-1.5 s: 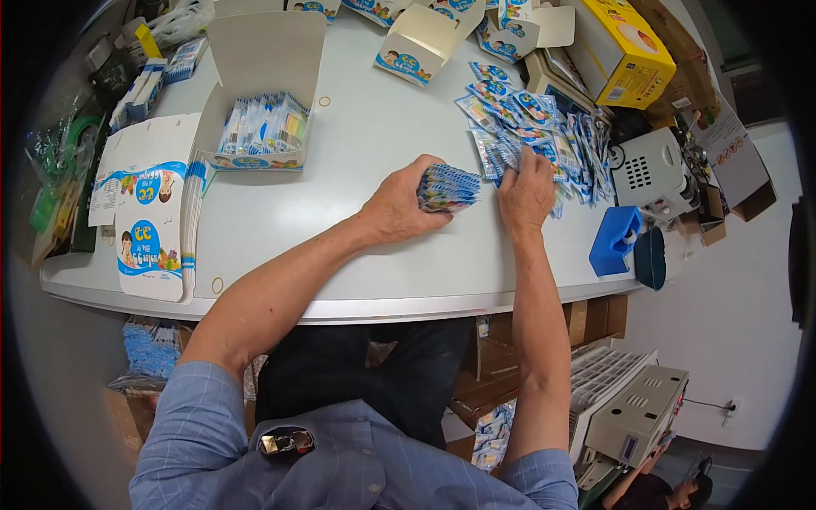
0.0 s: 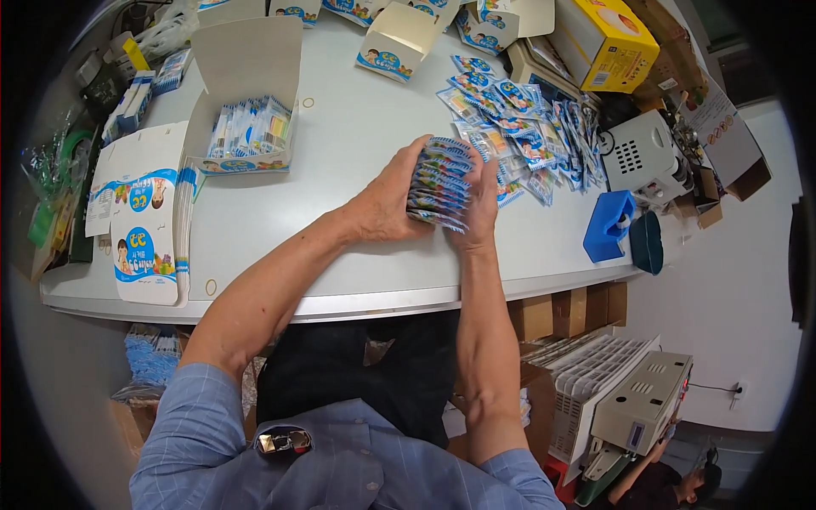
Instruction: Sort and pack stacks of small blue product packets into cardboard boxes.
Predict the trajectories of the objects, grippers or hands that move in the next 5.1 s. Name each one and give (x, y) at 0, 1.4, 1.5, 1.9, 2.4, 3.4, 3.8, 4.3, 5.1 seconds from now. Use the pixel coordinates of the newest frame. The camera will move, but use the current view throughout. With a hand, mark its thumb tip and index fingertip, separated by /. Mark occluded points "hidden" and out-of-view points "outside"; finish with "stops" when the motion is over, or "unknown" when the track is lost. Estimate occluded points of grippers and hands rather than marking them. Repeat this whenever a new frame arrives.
stack of blue packets: (441, 184) (426, 160) (427, 163) (437, 189) (440, 187) (445, 182) (443, 178) (279, 62) (256, 91)
single blue packet: hidden (484, 147) (500, 144) (480, 173) hidden hidden hidden hidden hidden
left hand: (433, 225)/(431, 138) (434, 196)/(414, 137) (435, 198)/(416, 138) (436, 219)/(439, 158) (433, 229)/(431, 141) (440, 233)/(426, 144) (444, 220)/(426, 142) (290, 114)/(289, 86) (277, 114)/(242, 85)
right hand: (492, 158)/(458, 140) (509, 152)/(509, 152) (525, 149)/(523, 148) (510, 149)/(506, 146) (461, 144)/(452, 145) (522, 173)/(472, 138) (497, 176)/(452, 144) (445, 167)/(432, 149) (428, 177)/(421, 161)

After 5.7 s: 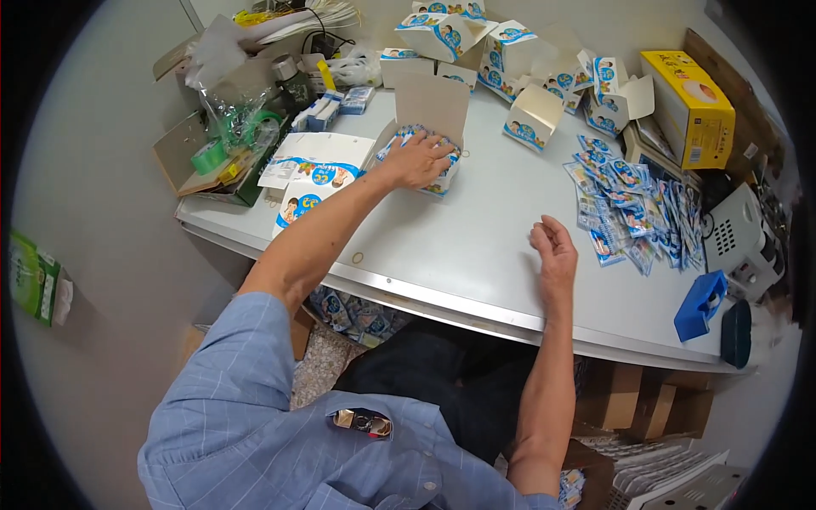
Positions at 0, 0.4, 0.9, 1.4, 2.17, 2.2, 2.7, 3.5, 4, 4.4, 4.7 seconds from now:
stack of blue packets: (418, 148) (442, 184) (441, 183) (435, 189) (463, 214) (461, 214) (459, 224) (452, 226) (466, 215) (453, 241) hidden
white and blue cardboard box with lid: (420, 162) (440, 193) (439, 192) (432, 194) (461, 217) stops
left hand: (448, 163)/(449, 145) (468, 207)/(470, 180) (460, 204)/(462, 175) (398, 162)/(417, 157) (422, 196)/(437, 188) (417, 196)/(432, 187) (426, 197)/(428, 187) (436, 199)/(441, 188) (443, 187)/(448, 180) (431, 181)/(434, 183) (443, 218)/(441, 203)
right hand: (535, 229)/(540, 216) (464, 235)/(507, 210) (469, 205)/(494, 189) (474, 203)/(481, 181) (516, 210)/(524, 200) (520, 208)/(527, 200) (436, 195)/(444, 208) (437, 191)/(440, 199) (505, 200)/(501, 191) (517, 209)/(505, 206) (491, 230)/(496, 227)

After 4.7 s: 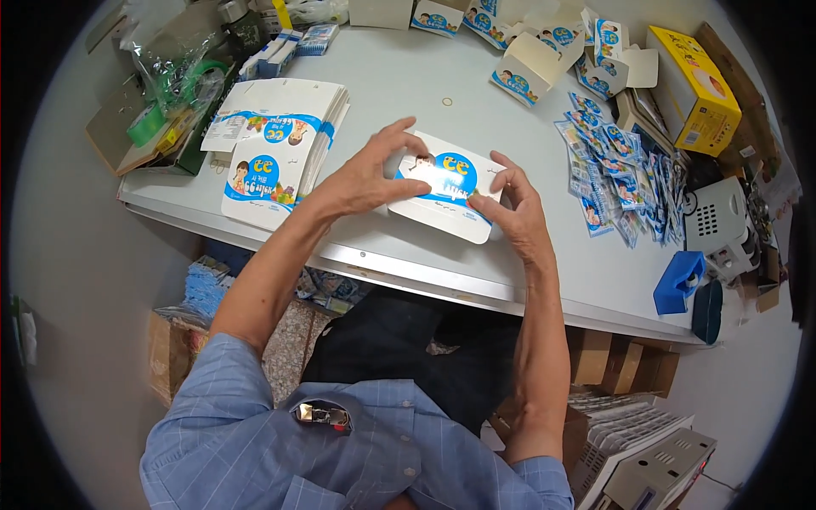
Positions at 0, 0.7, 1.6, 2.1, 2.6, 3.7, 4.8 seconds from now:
white and blue cardboard box with lid: (446, 186) (454, 186) (455, 179) (467, 181) (454, 176) (460, 178) (462, 179)
piece of clear tape: hidden hidden hidden hidden (685, 303) (649, 298) (454, 213)
left hand: (427, 182)/(423, 163) (416, 214)/(448, 208) (422, 213)/(436, 198) (432, 218)/(442, 204) (422, 207)/(435, 197) (430, 209)/(440, 195) (439, 218)/(459, 197)
right hand: (482, 197)/(487, 193) (466, 241)/(443, 215) (468, 222)/(459, 206) (468, 235)/(466, 217) (688, 310)/(682, 313) (660, 303)/(654, 300) (461, 215)/(448, 214)

